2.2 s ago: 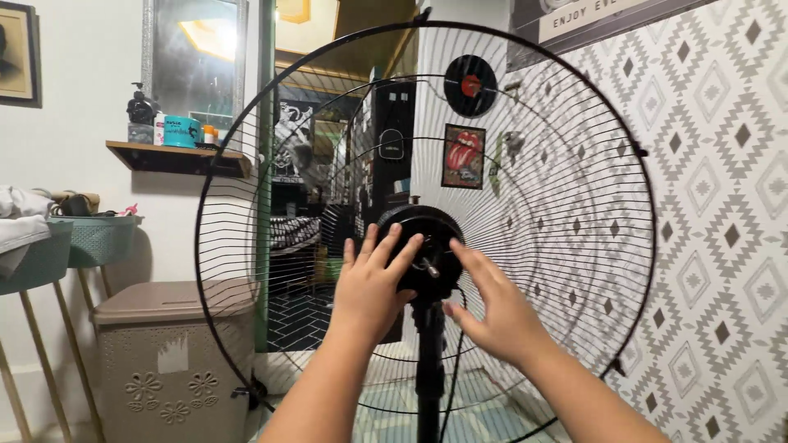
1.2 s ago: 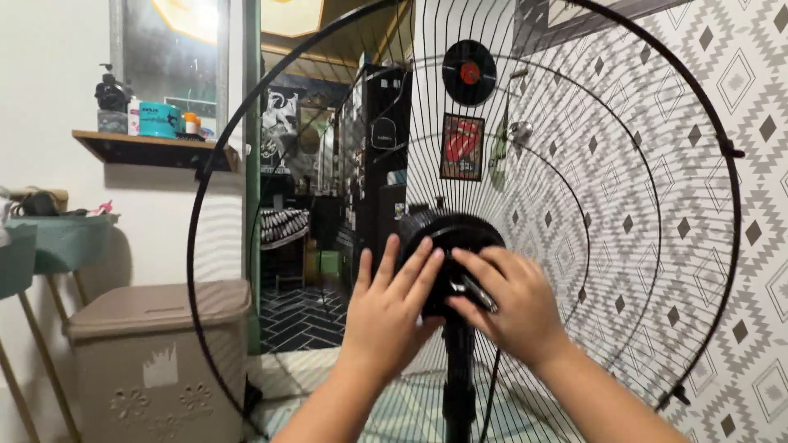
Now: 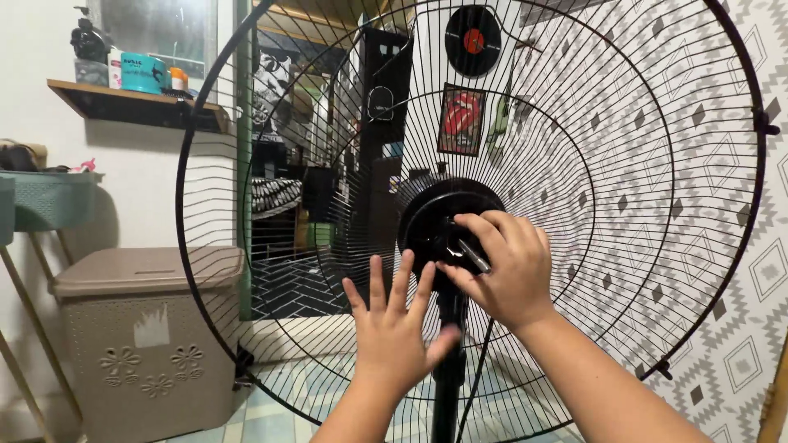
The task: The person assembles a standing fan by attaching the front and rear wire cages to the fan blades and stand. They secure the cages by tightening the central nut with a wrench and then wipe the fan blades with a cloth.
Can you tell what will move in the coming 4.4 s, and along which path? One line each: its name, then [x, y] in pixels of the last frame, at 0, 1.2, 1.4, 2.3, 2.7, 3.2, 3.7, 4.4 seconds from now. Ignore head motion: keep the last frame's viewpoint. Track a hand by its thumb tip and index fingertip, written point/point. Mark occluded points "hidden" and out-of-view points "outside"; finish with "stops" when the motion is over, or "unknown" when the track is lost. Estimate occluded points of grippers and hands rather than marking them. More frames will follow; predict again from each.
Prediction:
black plastic locking nut: [463, 246] [469, 251] [469, 254] [469, 269] [480, 276] [499, 265] [535, 279] hidden
left hand: [455, 336]/[431, 265] [435, 346]/[438, 261] [434, 346]/[435, 261] [439, 277]/[435, 246] [441, 277]/[436, 246] [420, 280]/[435, 249] [423, 290]/[437, 248] [452, 274]/[439, 249]
right hand: [444, 265]/[463, 219] [456, 272]/[478, 232] [453, 276]/[478, 234] [444, 304]/[473, 252] [470, 278]/[480, 256] [497, 265]/[493, 242] [540, 250]/[521, 244] [474, 283]/[498, 247]

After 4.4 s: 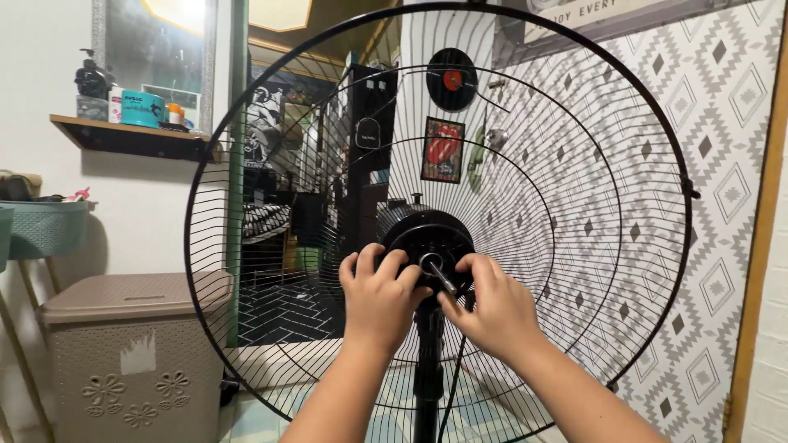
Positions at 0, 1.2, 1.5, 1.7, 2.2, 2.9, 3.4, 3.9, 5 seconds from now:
black wire fan cage: [437, 229] [426, 232] [427, 241] [427, 239] [425, 229] [427, 230] [422, 242] [412, 236] [427, 228]
left hand: [426, 290]/[414, 267] [410, 321]/[390, 249] [415, 321]/[405, 245] [413, 316]/[420, 227] [412, 313]/[426, 227] [407, 312]/[430, 232] [419, 307]/[421, 227] [420, 304]/[415, 223] [425, 284]/[435, 241]
right hand: [444, 296]/[464, 265] [439, 312]/[464, 257] [442, 317]/[470, 258] [441, 314]/[467, 253] [442, 306]/[465, 247] [439, 313]/[464, 250] [440, 299]/[457, 239] [422, 285]/[429, 225] [425, 289]/[427, 282]

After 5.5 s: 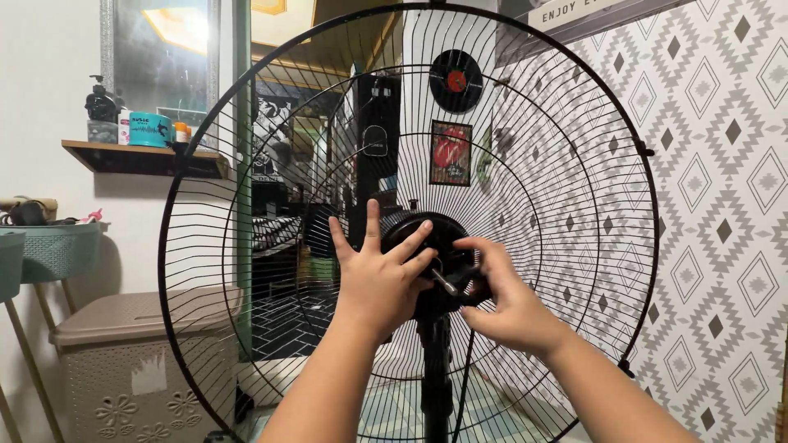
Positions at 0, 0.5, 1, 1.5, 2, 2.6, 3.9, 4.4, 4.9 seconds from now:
black plastic locking nut: [468, 282] [463, 285] [444, 275] [441, 275] [437, 272] [435, 269] [440, 268] [444, 268] [436, 268]
left hand: [428, 285]/[433, 252] [429, 282]/[434, 252] [423, 279]/[435, 255] [420, 277]/[433, 250] [429, 305]/[441, 228] [425, 293]/[440, 217] [438, 294]/[432, 211] [436, 298]/[430, 213] [427, 292]/[432, 217]
right hand: [466, 313]/[458, 255] [457, 319]/[465, 262] [437, 295]/[452, 252] [432, 300]/[440, 253] [428, 290]/[436, 248] [432, 289]/[436, 247] [428, 293]/[443, 244] [434, 292]/[456, 240] [428, 289]/[438, 243]

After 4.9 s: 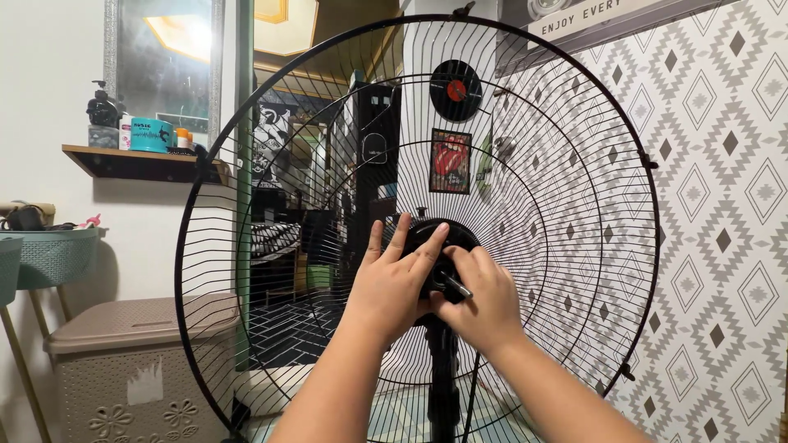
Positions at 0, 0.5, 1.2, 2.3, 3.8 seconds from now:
left hand: [435, 301]/[441, 225] [438, 303]/[442, 225] [438, 302]/[443, 247] stops
right hand: [436, 297]/[446, 252] [438, 304]/[462, 248] [484, 281]/[486, 268] [454, 277]/[461, 270] [472, 280]/[470, 273]

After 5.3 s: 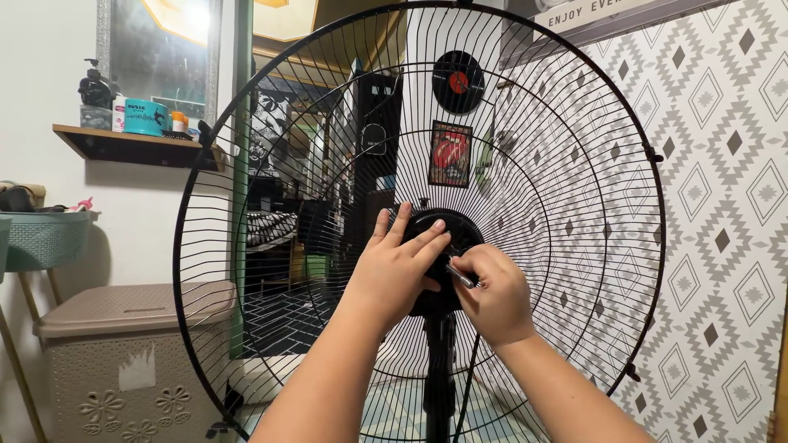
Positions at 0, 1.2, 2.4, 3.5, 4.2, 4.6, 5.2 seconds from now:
left hand: [436, 283]/[447, 233] [421, 278]/[441, 236] [442, 294]/[442, 238] [428, 302]/[438, 229] [440, 298]/[435, 228] [429, 300]/[439, 223] [448, 294]/[452, 237]
right hand: [451, 270]/[459, 265] [479, 242]/[473, 238] [493, 269]/[496, 249] [459, 284]/[448, 240] [433, 295]/[447, 241] [456, 291]/[439, 245] [456, 296]/[457, 232]

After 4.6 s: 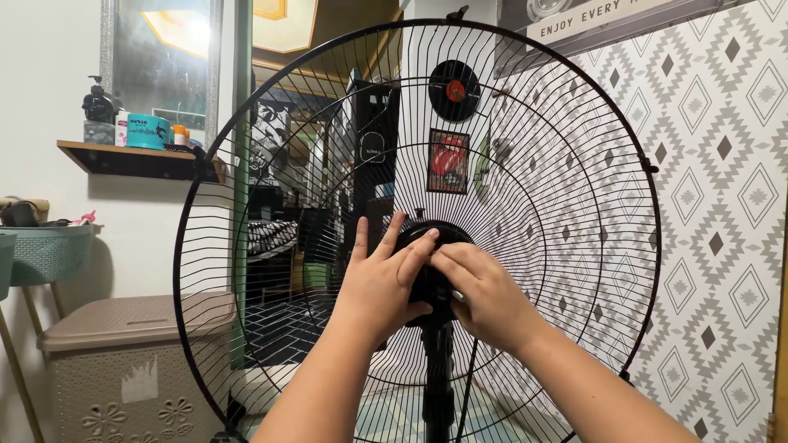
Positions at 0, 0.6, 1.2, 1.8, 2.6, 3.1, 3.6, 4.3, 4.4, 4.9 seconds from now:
left hand: [426, 310]/[434, 235] [444, 304]/[448, 248] [442, 305]/[445, 248] [436, 309]/[435, 250] [428, 303]/[431, 252] [433, 305]/[429, 244] [429, 300]/[434, 230] [431, 309]/[430, 232] [436, 308]/[430, 231] [423, 328]/[432, 230]
right hand: [452, 301]/[435, 257] [453, 306]/[452, 244] [480, 280]/[475, 260] [450, 278]/[459, 276] [451, 284]/[452, 269] [436, 302]/[437, 253] [419, 294]/[447, 257] [444, 296]/[441, 251] [439, 307]/[435, 255] [431, 300]/[442, 254]

